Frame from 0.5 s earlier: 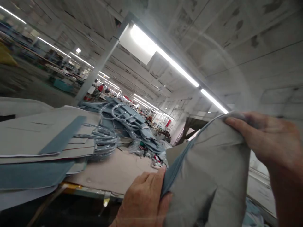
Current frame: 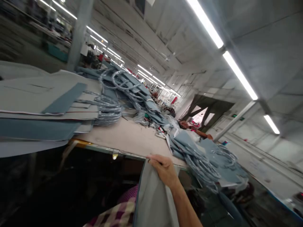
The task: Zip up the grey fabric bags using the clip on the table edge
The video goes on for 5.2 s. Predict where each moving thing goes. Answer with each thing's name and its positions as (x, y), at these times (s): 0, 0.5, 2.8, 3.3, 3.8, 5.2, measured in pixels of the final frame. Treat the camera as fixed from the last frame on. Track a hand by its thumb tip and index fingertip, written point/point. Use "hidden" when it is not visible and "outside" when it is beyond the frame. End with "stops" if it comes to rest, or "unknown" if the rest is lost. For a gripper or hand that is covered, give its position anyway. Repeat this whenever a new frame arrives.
grey bag panel with patch pockets: (155, 199) (127, 202) hidden (136, 202) (132, 213) (133, 195)
grey bag panel with zip pocket: hidden hidden hidden hidden (12, 197) (46, 191)
right hand: (148, 159)/(142, 160) (121, 168)/(116, 165) unknown

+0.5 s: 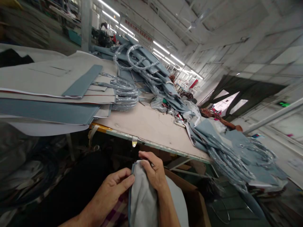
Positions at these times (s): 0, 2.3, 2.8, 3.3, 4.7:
grey bag panel with patch pockets: (151, 199) hidden (159, 195) (154, 201) (156, 189)
grey bag panel with zip pocket: hidden hidden hidden (49, 174) (73, 175)

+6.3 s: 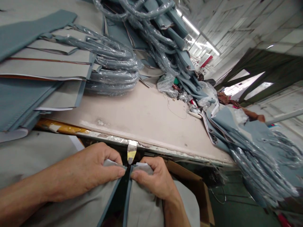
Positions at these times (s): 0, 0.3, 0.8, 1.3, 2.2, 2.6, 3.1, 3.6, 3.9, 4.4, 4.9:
grey bag panel with patch pockets: (156, 205) (157, 206) (153, 204) (152, 206) (153, 204) (153, 203) (154, 201) (153, 197) stops
grey bag panel with zip pocket: (57, 186) (59, 187) (59, 189) (61, 190) (67, 190) (71, 187) (71, 185) (72, 183) stops
left hand: (124, 170)/(116, 179) (126, 165)/(119, 173) (127, 166)/(116, 174) (128, 164)/(118, 172) (130, 162)/(119, 170) (131, 164)/(120, 170) (130, 161)/(118, 168) (131, 160)/(119, 167) (130, 161)/(119, 167) stops
right hand: (131, 174)/(139, 179) (131, 174)/(141, 178) (129, 172)/(139, 177) (127, 175)/(141, 176) (128, 173)/(142, 174) (128, 170)/(141, 172) (132, 163)/(142, 170) (132, 161)/(142, 168) (131, 163)/(140, 170) (128, 169)/(141, 172) (128, 168)/(140, 172)

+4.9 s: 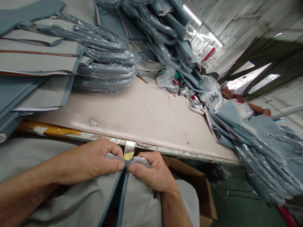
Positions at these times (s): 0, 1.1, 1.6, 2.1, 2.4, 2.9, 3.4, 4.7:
grey bag panel with patch pockets: (152, 204) (153, 201) (153, 200) (153, 202) (153, 202) (152, 199) (152, 201) (156, 197)
grey bag panel with zip pocket: (59, 192) (63, 191) (61, 190) (61, 191) (62, 192) (66, 189) (64, 190) (71, 183)
left hand: (125, 166)/(115, 171) (128, 162)/(118, 169) (124, 166)/(115, 172) (125, 165)/(115, 172) (127, 165)/(115, 172) (128, 162)/(115, 169) (128, 161)/(116, 169) (133, 144)/(126, 149)
right hand: (124, 173)/(138, 175) (126, 169)/(141, 173) (123, 175)/(141, 175) (123, 176)/(139, 176) (122, 175)/(140, 175) (127, 167)/(139, 173) (128, 166)/(140, 172) (138, 148)/(144, 158)

